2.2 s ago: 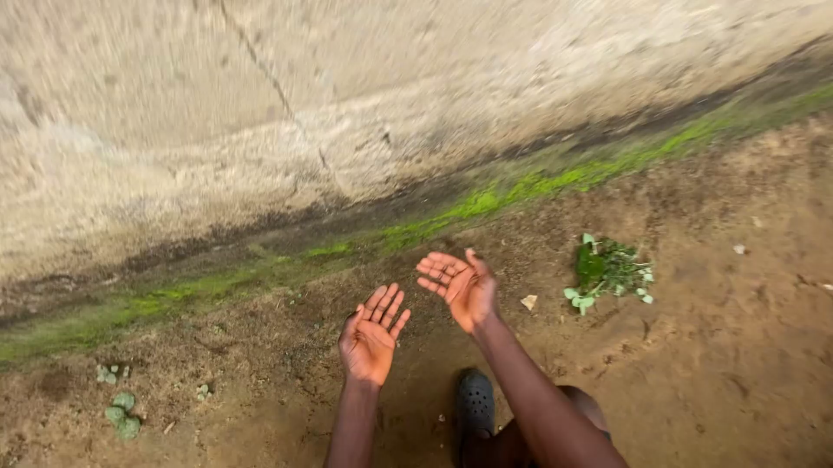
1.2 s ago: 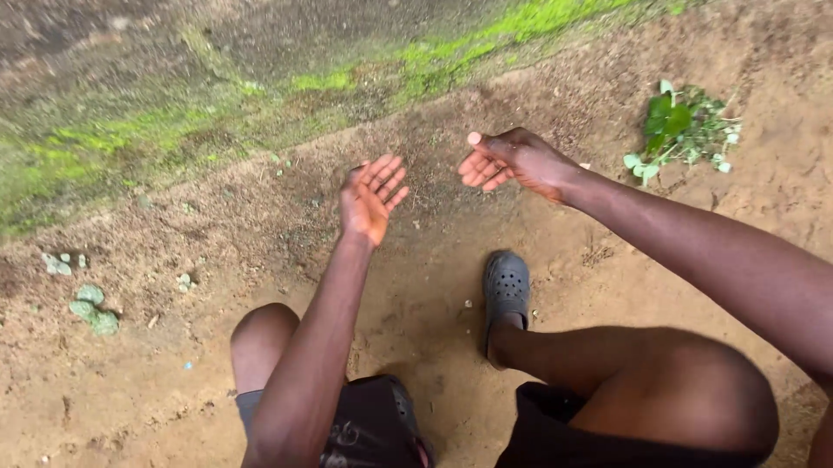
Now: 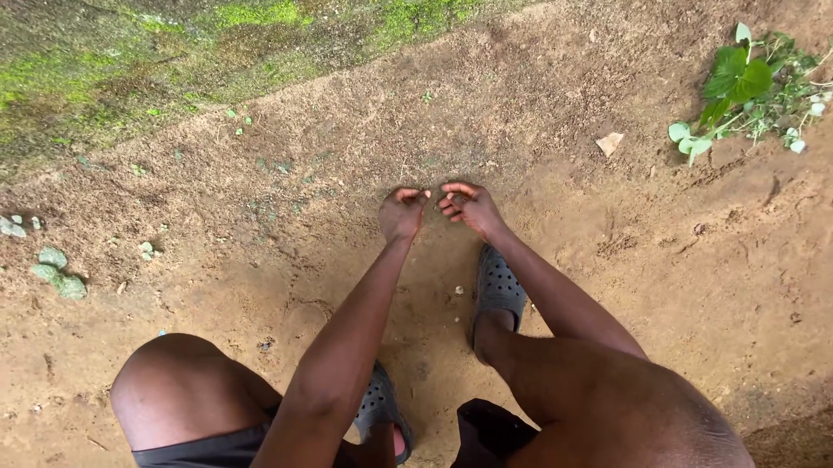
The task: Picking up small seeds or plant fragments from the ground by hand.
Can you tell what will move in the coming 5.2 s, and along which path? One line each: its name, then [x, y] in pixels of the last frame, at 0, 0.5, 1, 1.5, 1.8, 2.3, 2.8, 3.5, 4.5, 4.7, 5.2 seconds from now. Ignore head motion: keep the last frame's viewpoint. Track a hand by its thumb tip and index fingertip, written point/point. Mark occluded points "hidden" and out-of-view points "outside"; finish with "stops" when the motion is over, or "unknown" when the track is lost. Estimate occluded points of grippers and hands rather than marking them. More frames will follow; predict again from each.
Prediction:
bunch of tiny weed sprigs: hidden hidden hidden [483, 206] [489, 201] [498, 171] [503, 173] [496, 174] [487, 178] [488, 181] [471, 188]
left hand: [427, 194]/[419, 196] [425, 195]/[420, 198] [429, 208]/[429, 208] [426, 223]/[427, 212] [432, 219]/[429, 201] [430, 136]/[427, 116] [434, 109]/[431, 103] [438, 135]/[440, 133] [475, 185]/[476, 174] [479, 189]/[482, 177] [442, 209]/[444, 194]
right hand: [451, 195]/[442, 189] [456, 190]/[444, 185] [449, 191]/[438, 189] [485, 191]/[478, 188] [486, 191]/[483, 190] [496, 160]/[491, 162] [496, 158]/[502, 164] [490, 162]/[486, 154] [505, 167]/[491, 162] [497, 181]/[491, 167] [473, 186]/[468, 175]

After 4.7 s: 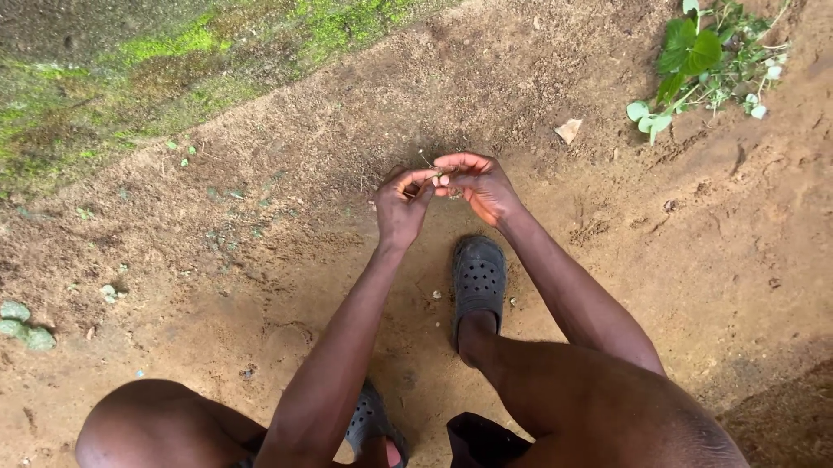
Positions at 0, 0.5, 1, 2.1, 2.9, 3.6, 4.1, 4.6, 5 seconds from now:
bunch of tiny weed sprigs: [439, 175] [423, 184] [337, 232] [254, 277] [253, 260] [266, 264] [254, 249] [255, 265] [258, 270]
left hand: [431, 184]/[432, 172] [398, 208]/[399, 193] [307, 220]/[335, 202] [222, 273]/[245, 258] [239, 256]/[241, 236] [236, 257]/[259, 239] [224, 245]/[244, 227] [229, 259]/[241, 246] [234, 266]/[246, 255]
right hand: [448, 174]/[440, 160] [424, 182]/[418, 171] [333, 234]/[316, 210] [265, 185]/[259, 189] [283, 168]/[274, 165] [270, 174]/[266, 173] [249, 232]/[247, 234] [283, 195]/[275, 194] [286, 203]/[279, 203]

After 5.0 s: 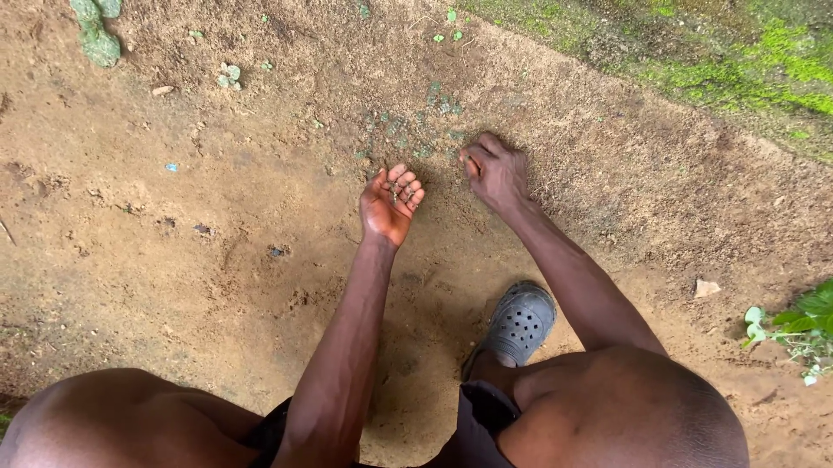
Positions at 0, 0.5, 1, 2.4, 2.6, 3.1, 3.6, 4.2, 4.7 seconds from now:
bunch of tiny weed sprigs: [400, 191] [402, 192] [405, 192] [400, 187] [388, 186] [369, 189] [376, 192] [382, 191] [387, 174]
left hand: [382, 169]/[401, 169] [387, 168]/[407, 166] [390, 169]/[410, 166] [387, 168]/[407, 162] [375, 162]/[388, 166] [355, 168]/[371, 167] [362, 171]/[380, 166] [367, 172]/[385, 167] [370, 157]/[388, 149]
right hand: [469, 154]/[464, 149] [499, 134]/[493, 134] [507, 134]/[498, 134] [424, 181]/[418, 175] [477, 137]/[472, 134] [433, 152]/[424, 142] [450, 137]/[447, 141] [451, 142]/[445, 135] [499, 160]/[480, 175]

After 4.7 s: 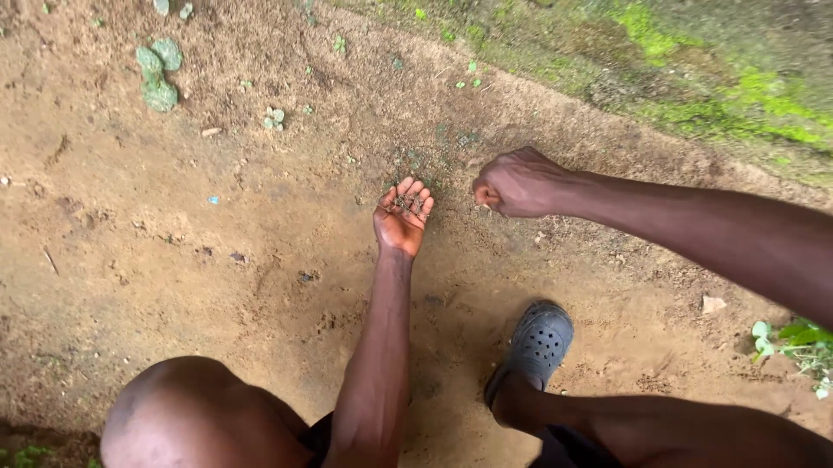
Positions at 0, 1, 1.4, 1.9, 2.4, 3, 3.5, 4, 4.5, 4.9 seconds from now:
bunch of tiny weed sprigs: [407, 203] [411, 208] [407, 208] [405, 208] [408, 205] [407, 205] [396, 197] [386, 207] [391, 208] [408, 202]
left hand: [392, 188]/[408, 181] [392, 192]/[409, 184] [389, 193]/[405, 183] [387, 194]/[401, 184] [391, 190]/[407, 181] [387, 186]/[405, 177] [382, 177]/[403, 168] [353, 193]/[362, 197] [358, 195]/[370, 188] [377, 185]/[389, 177]
right hand: [510, 187]/[493, 201] [466, 164]/[455, 154] [457, 175]/[458, 170] [466, 162]/[464, 154] [462, 159]/[469, 157] [460, 136]/[459, 134] [399, 195]/[400, 191] [432, 158]/[431, 154] [447, 176]/[441, 177] [491, 89]/[487, 83]

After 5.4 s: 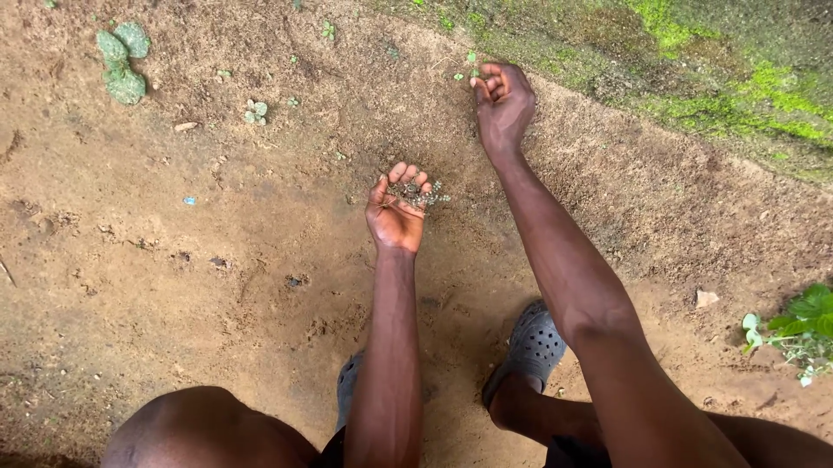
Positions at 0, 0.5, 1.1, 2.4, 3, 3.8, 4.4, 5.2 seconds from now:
left hand: [382, 174]/[399, 166] [380, 176]/[398, 162] [393, 175]/[405, 175] [377, 179]/[386, 170] [381, 181]/[397, 168] [384, 178]/[398, 172] [382, 176]/[396, 166] [366, 179]/[384, 161]
right hand: [481, 78]/[481, 69] [469, 90]/[466, 88] [421, 196]/[413, 195] [482, 43]/[481, 55] [470, 75]/[469, 77] [432, 154]/[434, 158] [498, 81]/[498, 71] [465, 82]/[464, 86]

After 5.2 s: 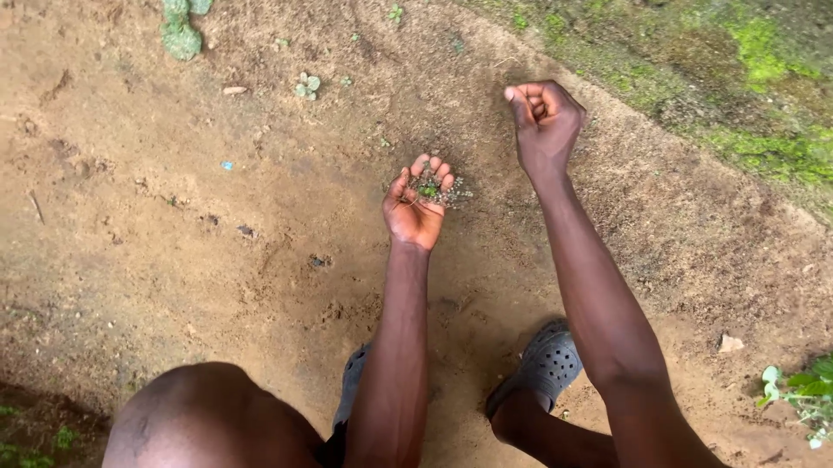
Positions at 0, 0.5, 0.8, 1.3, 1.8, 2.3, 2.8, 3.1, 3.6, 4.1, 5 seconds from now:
bunch of tiny weed sprigs: [435, 189] [425, 188] [416, 185] [417, 185] [420, 188] [544, 198] [737, 322] [809, 390] [829, 429] hidden hidden
left hand: [403, 170]/[424, 154] [392, 170]/[412, 154] [381, 167]/[402, 151] [385, 165]/[405, 151] [393, 170]/[415, 154] [515, 167]/[544, 160] [741, 279]/[771, 297] outside outside outside [665, 166]/[623, 175]
right hand: [523, 87]/[521, 91] [472, 77]/[476, 65] [472, 39]/[457, 32] [473, 53]/[470, 54] [445, 191]/[444, 183] [619, 214]/[602, 205] [824, 384]/[759, 327] [825, 422]/[805, 387] outside outside [752, 274]/[751, 286]

